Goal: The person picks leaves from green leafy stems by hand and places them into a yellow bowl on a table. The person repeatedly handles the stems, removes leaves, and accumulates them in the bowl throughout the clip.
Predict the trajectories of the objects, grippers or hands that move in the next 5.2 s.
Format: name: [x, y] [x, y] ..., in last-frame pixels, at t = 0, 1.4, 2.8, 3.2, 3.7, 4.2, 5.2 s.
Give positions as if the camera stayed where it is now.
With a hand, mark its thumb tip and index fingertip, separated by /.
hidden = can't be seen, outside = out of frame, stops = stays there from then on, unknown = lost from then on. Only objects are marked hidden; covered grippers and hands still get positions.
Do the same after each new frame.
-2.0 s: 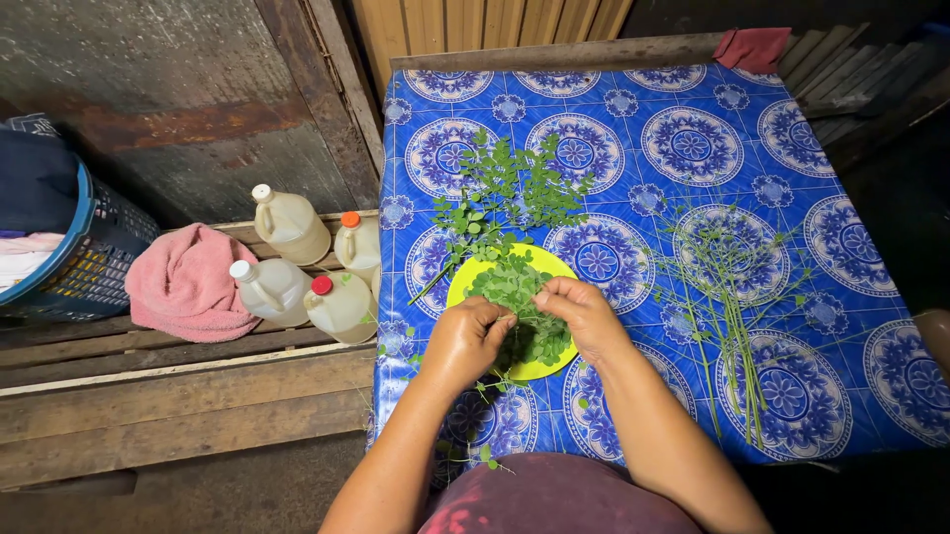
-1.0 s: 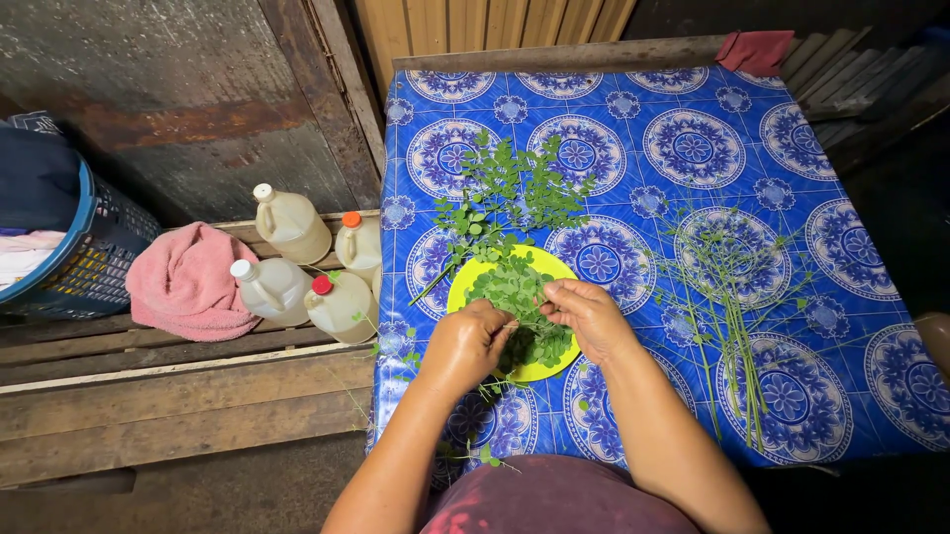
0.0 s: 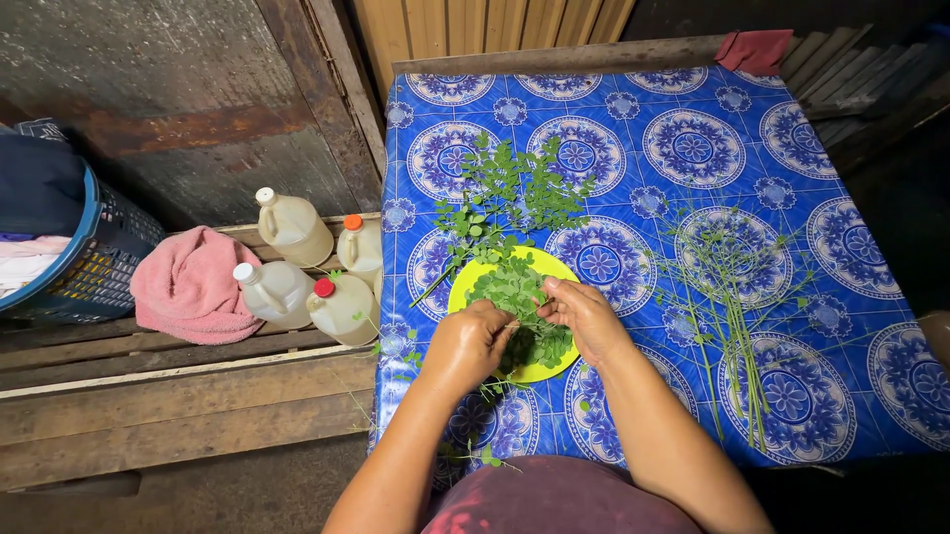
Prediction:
left hand: [514, 329]/[512, 324] [517, 329]/[514, 323] [513, 319]/[514, 326] [514, 322]/[512, 331] [506, 309]/[506, 319] [512, 304]/[509, 286] [524, 309]/[519, 306]
right hand: [553, 283]/[538, 290] [526, 304]/[520, 310] [525, 311]/[518, 292] [526, 307]/[523, 304] [551, 282]/[541, 271] [545, 297]/[540, 300] [543, 290]/[538, 295]

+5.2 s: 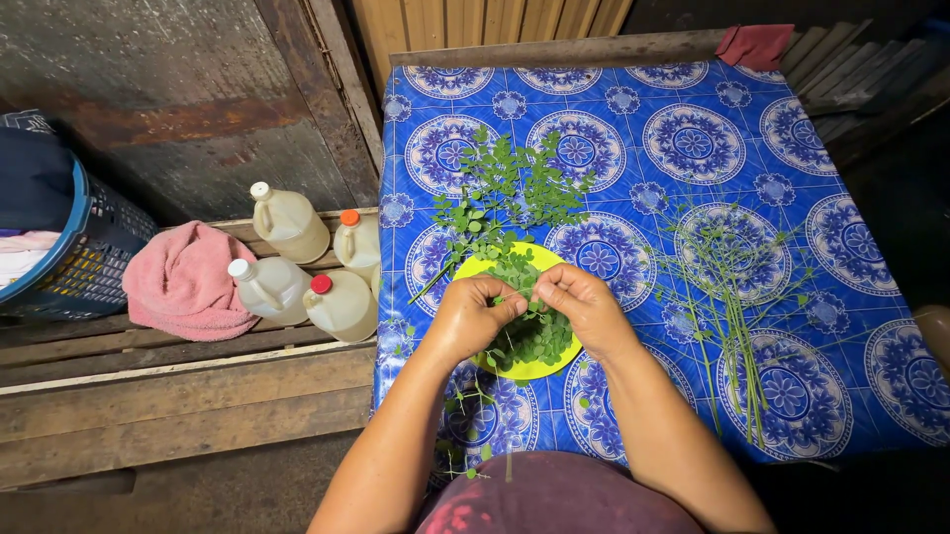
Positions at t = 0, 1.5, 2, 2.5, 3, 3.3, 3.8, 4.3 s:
left hand: [524, 306]/[518, 303] [511, 303]/[507, 303] [498, 297]/[497, 298] [485, 290]/[487, 291] [482, 286]/[484, 290] [474, 287]/[474, 288] [469, 281]/[471, 283] [467, 280]/[468, 285]
right hand: [542, 287]/[538, 292] [525, 304]/[523, 307] [542, 299]/[525, 298] [540, 298]/[526, 292] [530, 304]/[527, 303] [544, 290]/[542, 288] [523, 312]/[519, 303] [534, 302]/[529, 296]

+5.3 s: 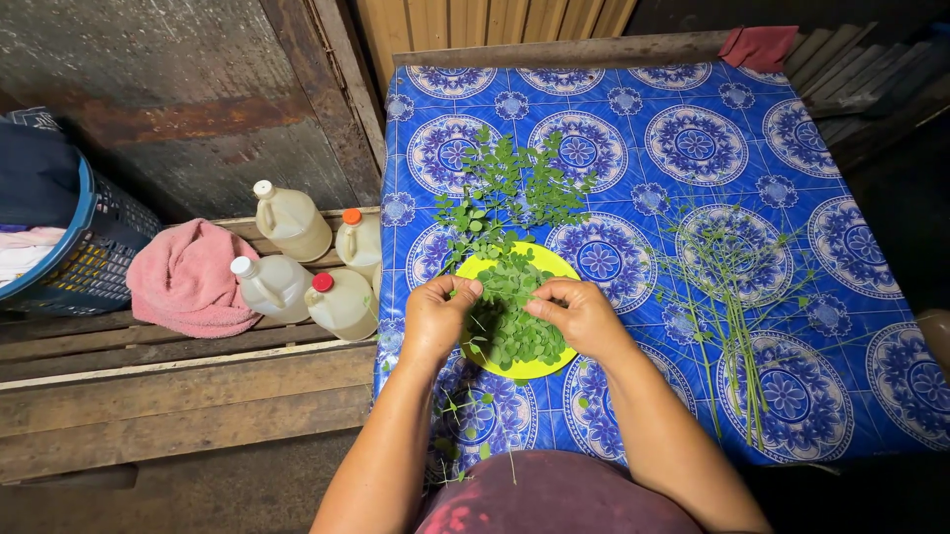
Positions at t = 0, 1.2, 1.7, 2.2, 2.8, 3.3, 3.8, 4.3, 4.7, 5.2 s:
thin green leafy stem: [463, 378] [470, 375] [481, 368] [486, 365] [488, 366] [489, 366] [490, 366] [482, 365] stops
left hand: [478, 285]/[478, 292] [486, 282]/[489, 290] [497, 284]/[501, 289] [506, 281]/[509, 288] [510, 284]/[513, 292] [510, 285]/[514, 292] [510, 284]/[514, 291] [505, 285]/[506, 291] [500, 282]/[501, 287] [504, 285]/[504, 294]
right hand: [529, 308]/[529, 306] [530, 306]/[533, 304] [524, 306]/[527, 308] [527, 304]/[521, 300] [535, 304]/[528, 292] [536, 300]/[530, 295] [523, 305]/[523, 303] [547, 291]/[539, 293] [537, 302]/[532, 297] [543, 294]/[536, 300]

